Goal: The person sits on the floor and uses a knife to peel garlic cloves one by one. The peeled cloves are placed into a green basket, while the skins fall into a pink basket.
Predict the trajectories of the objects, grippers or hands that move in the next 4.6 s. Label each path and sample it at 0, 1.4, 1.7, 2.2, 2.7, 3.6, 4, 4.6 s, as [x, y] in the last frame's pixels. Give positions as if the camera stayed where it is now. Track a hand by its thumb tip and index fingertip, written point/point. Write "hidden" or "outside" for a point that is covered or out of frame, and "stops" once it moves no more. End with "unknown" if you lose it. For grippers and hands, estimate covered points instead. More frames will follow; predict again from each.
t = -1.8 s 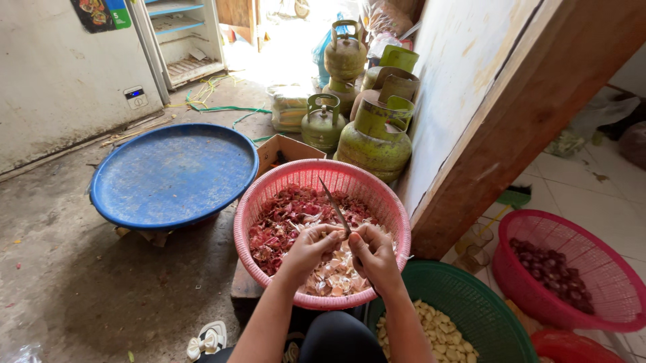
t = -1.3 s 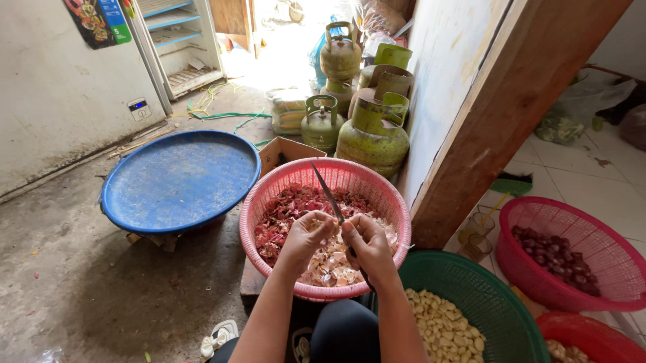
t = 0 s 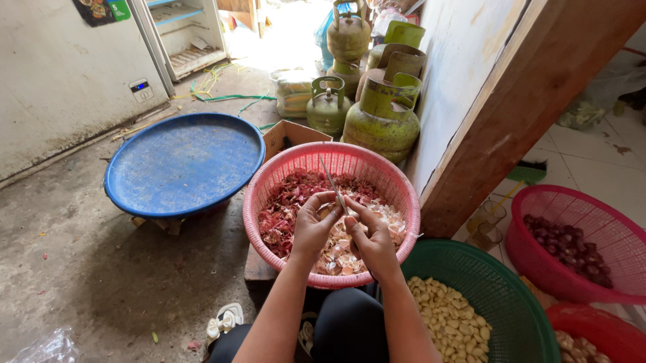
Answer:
kitchen knife with dark handle: [342, 206] [355, 217] [348, 218] [356, 218] [378, 213] [432, 248] [417, 246] [359, 205]
garlic clove: [339, 202] [330, 203] [338, 204] [339, 205] [333, 207] [413, 262] hidden hidden
garlic clove: hidden hidden hidden hidden hidden hidden [377, 245] [344, 206]
left hand: [341, 207]/[338, 197] [320, 200]/[325, 195] [339, 210]/[335, 199] [332, 207]/[336, 198] [330, 204]/[337, 206] [380, 252]/[394, 242] [374, 244]/[388, 236] [336, 211]/[340, 207]
right hand: [347, 220]/[344, 199] [360, 217]/[348, 205] [351, 222]/[345, 200] [362, 216]/[349, 206] [383, 207]/[371, 210] [413, 266]/[415, 262] [402, 259]/[401, 243] [345, 207]/[344, 205]

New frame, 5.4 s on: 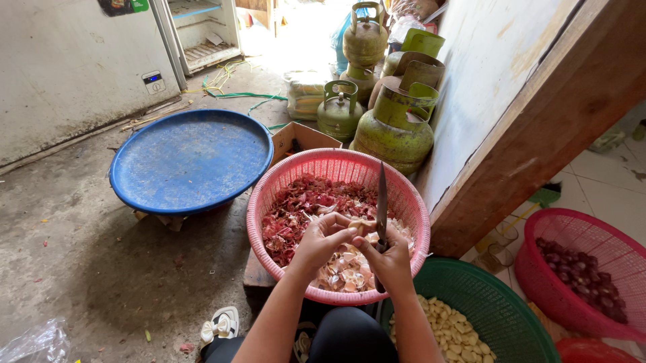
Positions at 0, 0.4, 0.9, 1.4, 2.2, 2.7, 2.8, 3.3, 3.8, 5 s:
kitchen knife with dark handle: [382, 228] [373, 241] [389, 227] [384, 231] [364, 234] [373, 228] [372, 230] [381, 226] [366, 236] [391, 240]
garlic clove: [358, 228] [361, 228] [340, 223] [361, 227] [356, 220] [358, 222] [357, 221] [346, 215] [349, 217] [367, 234]
left hand: [352, 229]/[353, 228] [356, 231]/[352, 234] [331, 220]/[337, 221] [358, 227]/[357, 226] [356, 226]/[355, 221] [355, 222]/[358, 216] [357, 223]/[358, 218] [343, 214]/[350, 212] [344, 215]/[349, 215] [366, 235]/[367, 226]
right hand: [355, 238]/[360, 229] [358, 239]/[363, 232] [367, 232]/[367, 226] [366, 234]/[367, 217] [367, 238]/[361, 222] [383, 233]/[368, 224] [381, 232]/[368, 225] [386, 227]/[375, 220] [366, 238]/[367, 212] [398, 237]/[384, 228]

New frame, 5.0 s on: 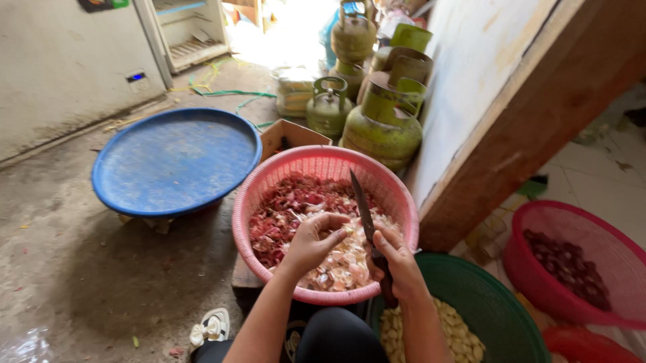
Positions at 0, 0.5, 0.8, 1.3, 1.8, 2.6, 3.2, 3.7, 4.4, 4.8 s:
kitchen knife with dark handle: [371, 236] [428, 239] [402, 244] [349, 239] [348, 240] [357, 237] [363, 237] [371, 244] [354, 246] [361, 241]
garlic clove: hidden hidden [376, 250] [342, 231] [335, 235] [349, 232] [348, 237] [342, 233] [345, 224] [341, 225]
left hand: [347, 232]/[348, 223] [382, 258]/[398, 259] [370, 249]/[378, 242] [340, 229]/[340, 229] [341, 230]/[343, 230] [341, 231]/[349, 230] [350, 239]/[349, 236] [344, 235]/[350, 223] [344, 232]/[344, 222] [335, 222]/[342, 218]
right hand: [379, 233]/[365, 224] [429, 240]/[415, 228] [384, 245]/[384, 245] [354, 248]/[350, 220] [347, 249]/[352, 226] [364, 239]/[360, 242] [374, 239]/[365, 242] [371, 239]/[377, 217] [357, 243]/[351, 223] [371, 242]/[356, 233]

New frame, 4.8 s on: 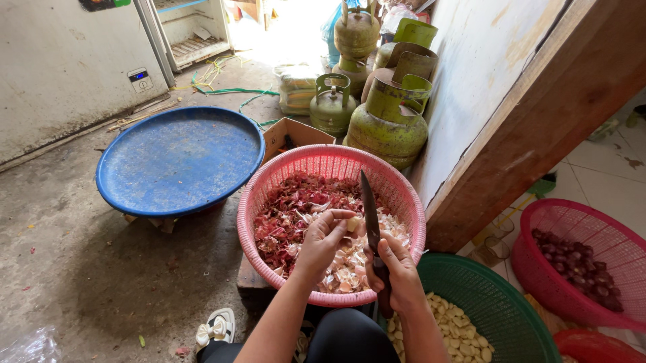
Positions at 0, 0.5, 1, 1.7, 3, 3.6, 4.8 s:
kitchen knife with dark handle: [373, 240] [377, 243] [381, 244] [376, 245] outside outside [451, 236]
garlic clove: [352, 224] [357, 224] [339, 215] [359, 229] hidden hidden hidden
left hand: [347, 221]/[354, 216] [352, 225]/[358, 220] [333, 213]/[343, 215] [356, 230]/[358, 220] [444, 333]/[444, 324] [418, 320]/[419, 311] [364, 254]/[366, 249]
right hand: [384, 241]/[368, 232] [389, 242]/[371, 241] [390, 240]/[372, 235] [385, 243]/[371, 230] outside outside [428, 267]/[426, 233]

